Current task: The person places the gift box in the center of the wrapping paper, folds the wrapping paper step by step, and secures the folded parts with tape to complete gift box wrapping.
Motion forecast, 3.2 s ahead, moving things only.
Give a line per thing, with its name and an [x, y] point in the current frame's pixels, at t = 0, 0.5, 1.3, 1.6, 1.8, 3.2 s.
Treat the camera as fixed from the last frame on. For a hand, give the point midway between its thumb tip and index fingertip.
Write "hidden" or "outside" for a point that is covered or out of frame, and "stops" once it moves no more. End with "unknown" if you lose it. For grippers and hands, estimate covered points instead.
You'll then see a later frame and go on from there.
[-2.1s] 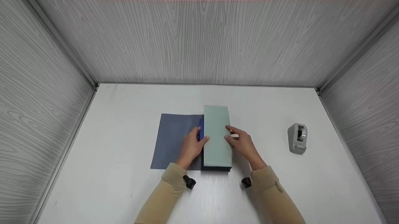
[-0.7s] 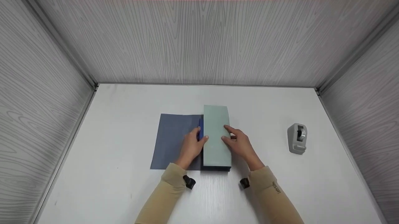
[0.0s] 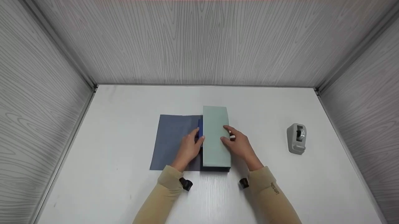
left hand: [199, 129] [173, 136] [152, 150] [152, 151] [152, 152] [155, 142]

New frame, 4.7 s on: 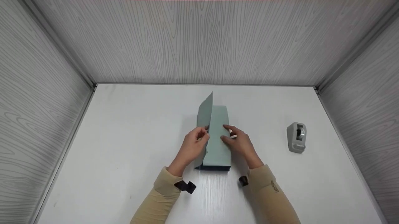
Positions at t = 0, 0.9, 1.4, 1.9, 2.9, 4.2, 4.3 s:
left hand: [206, 132] [215, 137] [215, 137] [215, 138] [221, 141] [204, 133] [204, 133]

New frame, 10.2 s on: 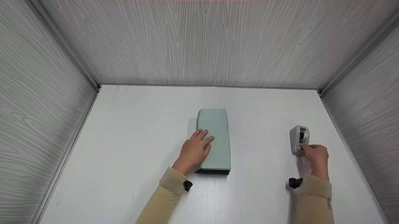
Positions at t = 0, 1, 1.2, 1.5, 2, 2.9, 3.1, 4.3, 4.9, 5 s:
right hand: [302, 143] [304, 142] [305, 142] [304, 143] [303, 146] [302, 150] [302, 151] [302, 152] [301, 155] [297, 153]

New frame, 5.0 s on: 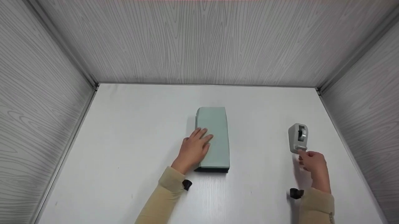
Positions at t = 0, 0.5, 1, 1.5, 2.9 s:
piece of clear tape: [297, 151] [274, 146] [249, 140] [233, 132] hidden
right hand: [296, 151] [274, 145] [247, 140] [234, 130] unknown

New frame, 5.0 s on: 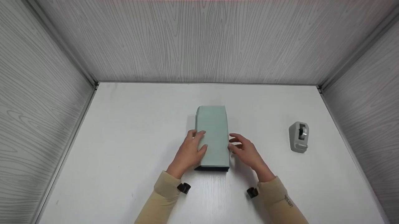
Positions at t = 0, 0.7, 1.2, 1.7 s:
mint green and blue wrapping paper: [213, 136] [212, 132] [212, 125] hidden

